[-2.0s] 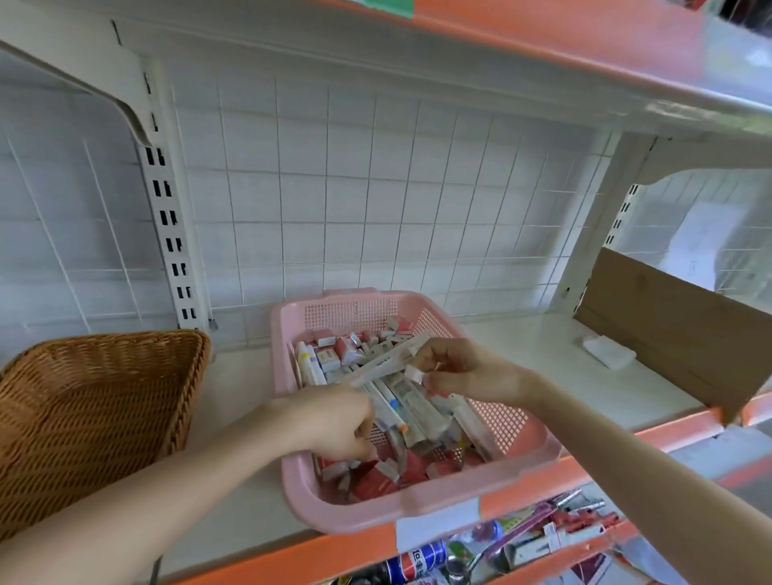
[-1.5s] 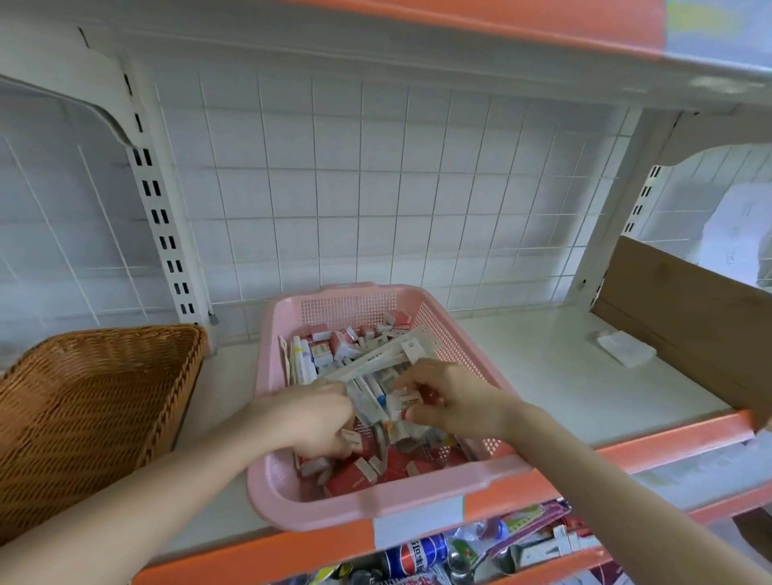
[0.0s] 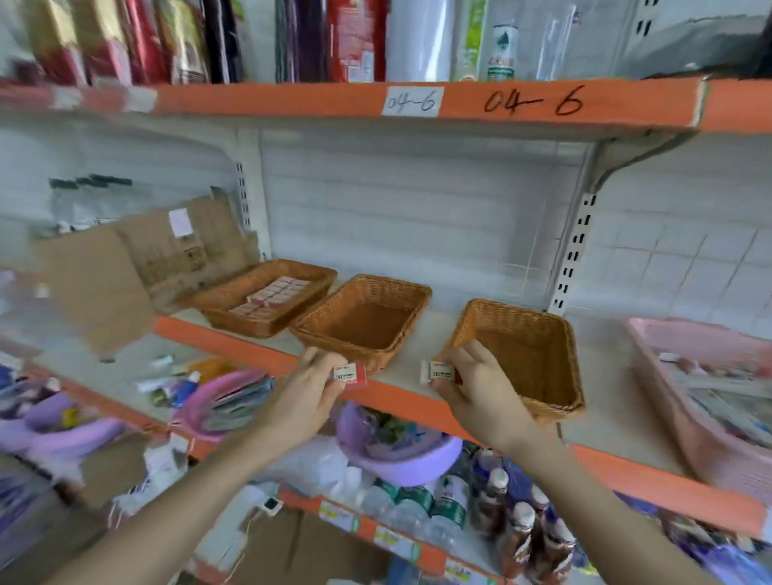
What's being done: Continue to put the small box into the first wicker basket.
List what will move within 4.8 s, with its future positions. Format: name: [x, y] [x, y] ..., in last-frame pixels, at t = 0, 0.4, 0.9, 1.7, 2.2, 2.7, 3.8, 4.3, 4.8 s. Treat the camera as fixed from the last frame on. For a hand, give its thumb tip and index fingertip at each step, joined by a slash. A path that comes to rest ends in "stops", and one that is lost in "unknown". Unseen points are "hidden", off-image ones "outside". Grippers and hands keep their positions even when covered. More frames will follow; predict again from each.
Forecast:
small red and white box: [350, 374] [233, 390] [194, 319] [234, 285] [245, 296] [244, 297] [247, 299] [252, 305] [255, 305]
small red and white box: [439, 372] [299, 370] [242, 290] [245, 279] [238, 293] [233, 293] [234, 291] [241, 294] [243, 295]
left hand: [336, 377]/[342, 361] [219, 387]/[229, 369] [185, 315]/[195, 305] [230, 281]/[243, 273] [241, 292]/[251, 288] [239, 293]/[251, 289] [239, 295]/[251, 291] [245, 299]/[251, 303] [248, 297]/[253, 301]
right hand: [436, 375]/[441, 366] [322, 372]/[319, 353] [265, 301]/[264, 288] [269, 292]/[276, 288] [264, 303]/[271, 307] [254, 305]/[264, 314] [266, 294]/[275, 293] [272, 299]/[279, 300] [273, 301]/[280, 303]

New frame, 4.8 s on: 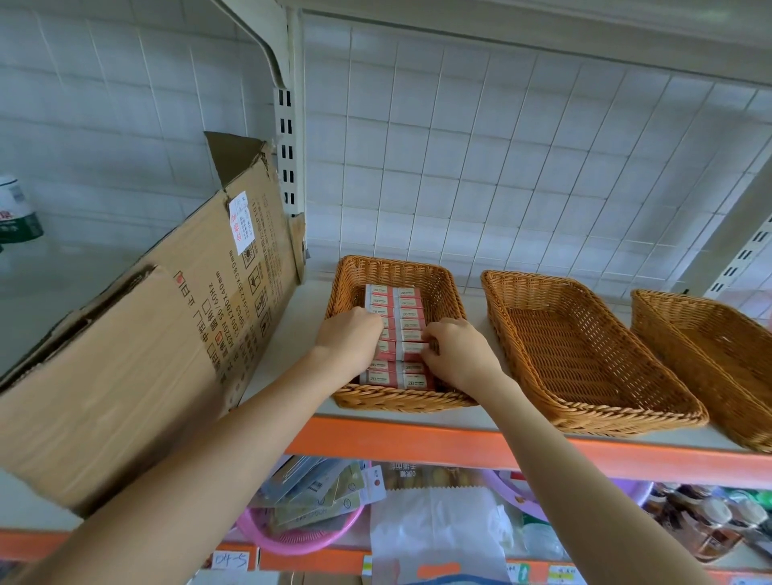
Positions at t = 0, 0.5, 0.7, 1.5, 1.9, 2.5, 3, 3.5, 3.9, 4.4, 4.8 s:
small red and white box: [411, 351] [408, 351] [408, 350] [439, 362] [457, 369] hidden hidden hidden hidden hidden hidden
left hand: [360, 336]/[369, 342] [365, 335]/[368, 340] [366, 336]/[368, 340] [487, 335]/[468, 323] outside/[754, 409] outside outside outside outside outside outside
right hand: [425, 342]/[425, 341] [414, 345]/[421, 336] [413, 345]/[422, 337] [536, 338]/[539, 317] outside outside outside outside outside outside outside

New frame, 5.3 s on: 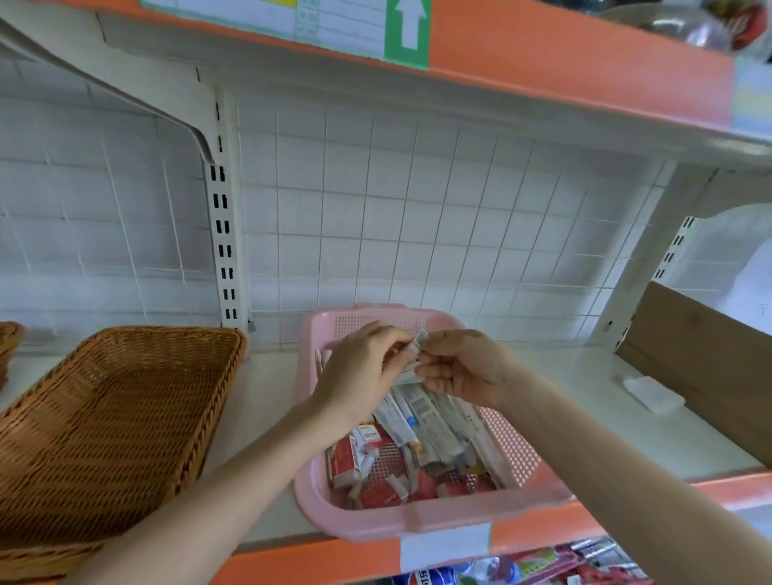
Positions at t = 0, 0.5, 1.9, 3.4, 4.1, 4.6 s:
small red and white box: [417, 344] [421, 345] [453, 385] [398, 389] outside outside
left hand: [411, 349]/[411, 339] [400, 336]/[413, 342] [371, 372]/[364, 367] [260, 414]/[274, 368] unknown
right hand: [419, 347]/[419, 352] [419, 365]/[417, 328] [452, 395]/[455, 387] [401, 398]/[397, 390] outside outside

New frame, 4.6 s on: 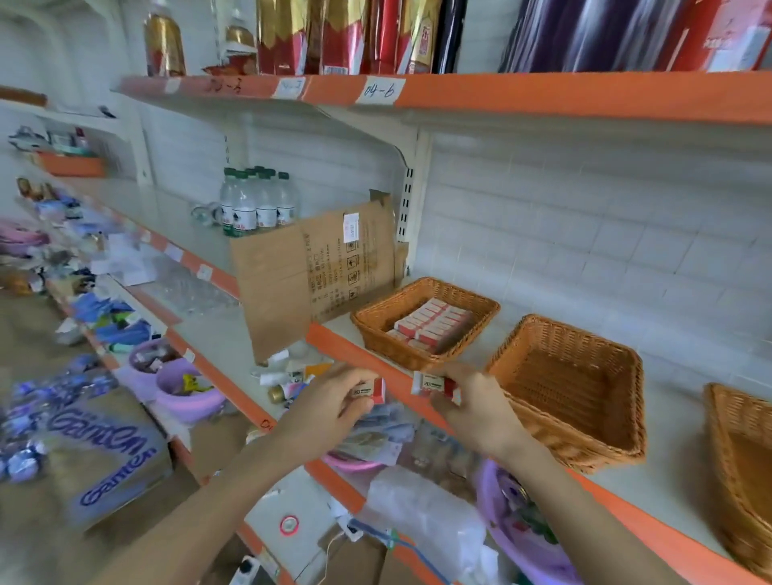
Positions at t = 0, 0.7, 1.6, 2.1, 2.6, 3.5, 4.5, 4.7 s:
small red and white box: [432, 385] [452, 324] [451, 330] [446, 333] [425, 347] stops
small red and white box: [368, 390] [397, 319] [407, 339] stops
left hand: [368, 392]/[378, 370] [401, 319]/[409, 309] [401, 331]/[407, 330] [402, 330]/[408, 329] [402, 330]/[411, 322] [403, 331]/[406, 329] [403, 328]/[394, 331] [403, 334]/[406, 329]
right hand: [434, 389]/[422, 374] [450, 323]/[452, 309] [445, 326]/[449, 314] [440, 327]/[446, 315] [421, 340]/[427, 339] [421, 334]/[428, 329] [449, 294]/[454, 292] [442, 296]/[451, 296]

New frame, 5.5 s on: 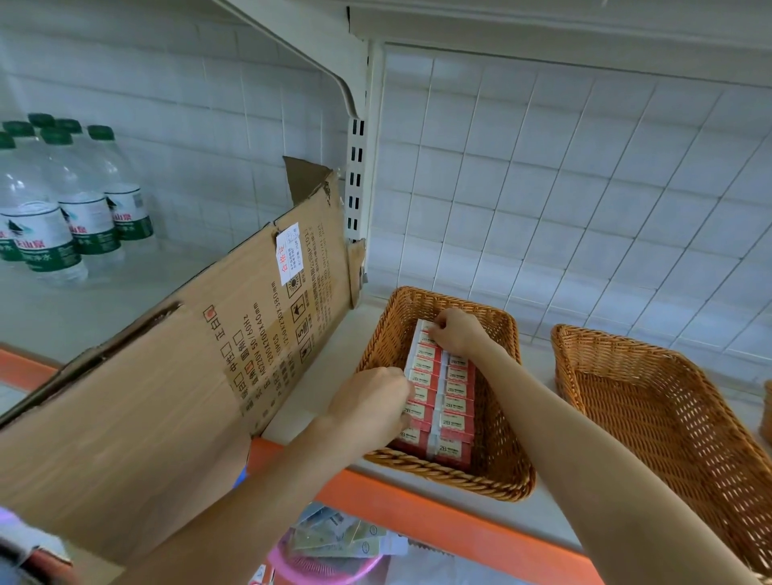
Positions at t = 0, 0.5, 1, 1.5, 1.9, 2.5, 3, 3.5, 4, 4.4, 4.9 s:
left hand: [412, 407]/[412, 387] [411, 406]/[413, 388] [411, 406]/[409, 393] [412, 407]/[409, 391] [413, 406]/[409, 394] [419, 381]/[416, 369] [410, 398]/[425, 391] [411, 399]/[421, 386] [412, 396]/[430, 384] [438, 386]/[434, 349] [603, 485]/[570, 456]
right hand: [430, 326]/[433, 331] [431, 327]/[434, 336] [428, 347]/[434, 323] [440, 427]/[437, 388] [437, 422]/[436, 385] [457, 386]/[448, 363] [450, 412]/[430, 391] [448, 416]/[433, 392] [447, 416]/[433, 396] [456, 387]/[445, 367] [616, 487]/[645, 444]

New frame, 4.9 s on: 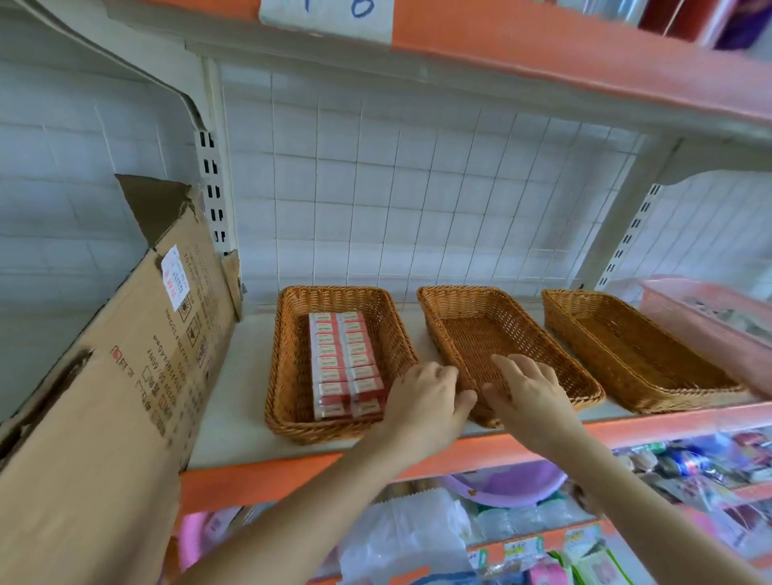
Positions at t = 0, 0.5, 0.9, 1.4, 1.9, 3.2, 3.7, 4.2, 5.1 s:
left hand: [475, 382]/[452, 375] [707, 446]/[636, 414] outside outside outside outside/[750, 328] outside/[752, 328] outside/[753, 341] outside/[768, 376]
right hand: [482, 382]/[491, 350] [704, 462]/[695, 424] outside outside outside outside outside outside/[766, 340] outside

